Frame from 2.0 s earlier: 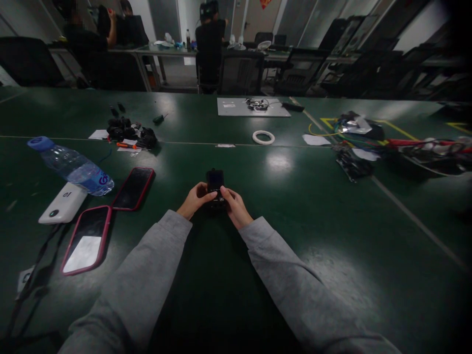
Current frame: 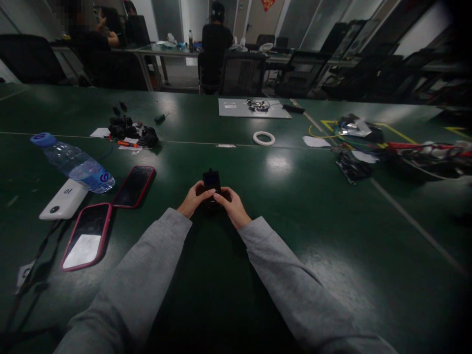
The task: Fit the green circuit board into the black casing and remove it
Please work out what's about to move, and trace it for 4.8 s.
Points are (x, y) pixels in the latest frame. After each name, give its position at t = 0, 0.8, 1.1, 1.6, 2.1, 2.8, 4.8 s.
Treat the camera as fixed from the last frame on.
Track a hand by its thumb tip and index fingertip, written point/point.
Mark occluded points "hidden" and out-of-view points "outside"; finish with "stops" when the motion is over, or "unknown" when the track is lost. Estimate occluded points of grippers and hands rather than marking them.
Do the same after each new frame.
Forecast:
green circuit board: hidden hidden (216, 186) (216, 186) (213, 188) (209, 190) (199, 192)
left hand: (213, 191)/(211, 185) (213, 192)/(212, 185) (214, 193)/(213, 188) (213, 196)/(212, 188) (211, 190)/(210, 183) (200, 179)/(212, 179) (187, 178)/(206, 179)
right hand: (214, 195)/(216, 192) (213, 197)/(216, 193) (218, 194)/(219, 191) (222, 194)/(219, 191) (217, 195)/(226, 187) (226, 185)/(218, 189) (221, 189)/(224, 181)

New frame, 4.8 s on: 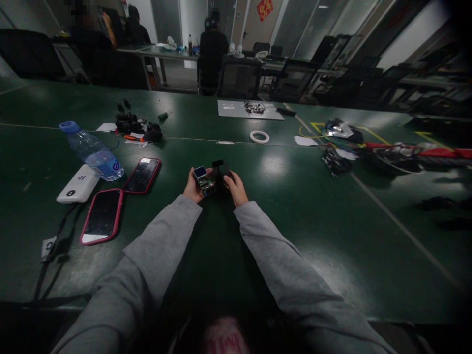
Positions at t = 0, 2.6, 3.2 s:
black casing: (221, 177) (351, 195) (351, 195)
green circuit board: (204, 180) (204, 180) (216, 175)
right hand: (225, 176)/(226, 171) (257, 190)/(262, 178) (212, 188)/(219, 168)

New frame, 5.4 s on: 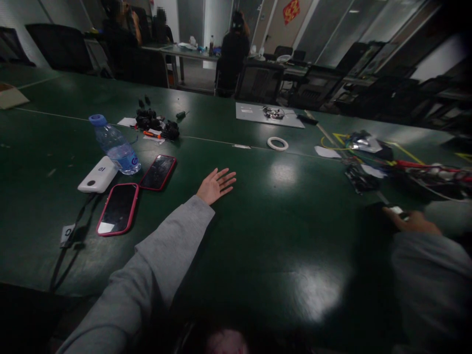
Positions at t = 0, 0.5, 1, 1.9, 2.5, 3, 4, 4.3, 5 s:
black casing: (385, 219) hidden hidden (231, 179) stops
left hand: (218, 169)/(228, 170) (218, 169)/(228, 169) (220, 169)/(228, 170) (230, 184)/(227, 175) (227, 186)/(222, 179) (227, 188)/(220, 181) (228, 186)/(223, 177) stops

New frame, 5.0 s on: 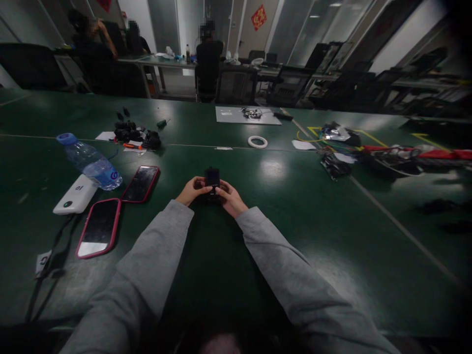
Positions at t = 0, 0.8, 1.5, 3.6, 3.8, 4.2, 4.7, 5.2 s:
smartphone in dark red case: (141, 184) (141, 184) (141, 184) (145, 177) (146, 173) stops
left hand: (210, 188)/(206, 180) (211, 188)/(206, 181) (213, 188)/(211, 181) (156, 184)/(135, 167) (156, 182)/(135, 163) (158, 182)/(139, 161) stops
right hand: (217, 189)/(218, 180) (217, 190)/(218, 181) (216, 188)/(219, 180) (168, 183)/(168, 180) (159, 171)/(148, 172) stops

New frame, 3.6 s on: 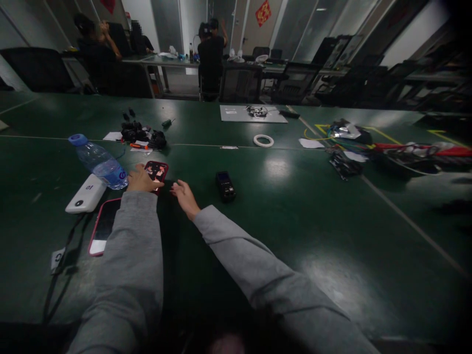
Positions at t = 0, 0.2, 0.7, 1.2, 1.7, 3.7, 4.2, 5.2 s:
left hand: (163, 184)/(143, 167) (163, 182)/(143, 163) (165, 182)/(146, 161) (167, 182)/(146, 162) (166, 183)/(148, 161) (152, 163)/(151, 164) (207, 171)/(206, 169) (220, 176)/(221, 175)
right hand: (175, 183)/(175, 179) (166, 171)/(155, 172) (167, 171)/(153, 172) (168, 171)/(153, 172) (168, 171)/(153, 172) (162, 174)/(163, 180) (221, 193)/(239, 175) (225, 196)/(231, 177)

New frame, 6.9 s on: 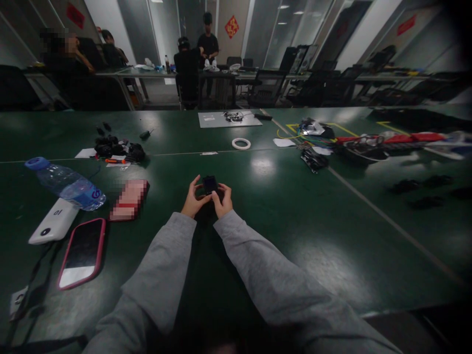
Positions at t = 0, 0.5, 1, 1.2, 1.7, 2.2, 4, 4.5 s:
left hand: (212, 196)/(199, 176) (213, 198)/(200, 177) (211, 197)/(199, 177) (210, 196)/(196, 177) (201, 187)/(188, 176) (202, 184)/(197, 179) (203, 191)/(195, 176) (203, 191)/(195, 176)
right hand: (213, 193)/(219, 185) (214, 191)/(220, 186) (216, 189)/(219, 186) (216, 189)/(219, 185) (195, 201)/(209, 179) (215, 183)/(210, 184) (206, 187)/(207, 185) (209, 184)/(207, 185)

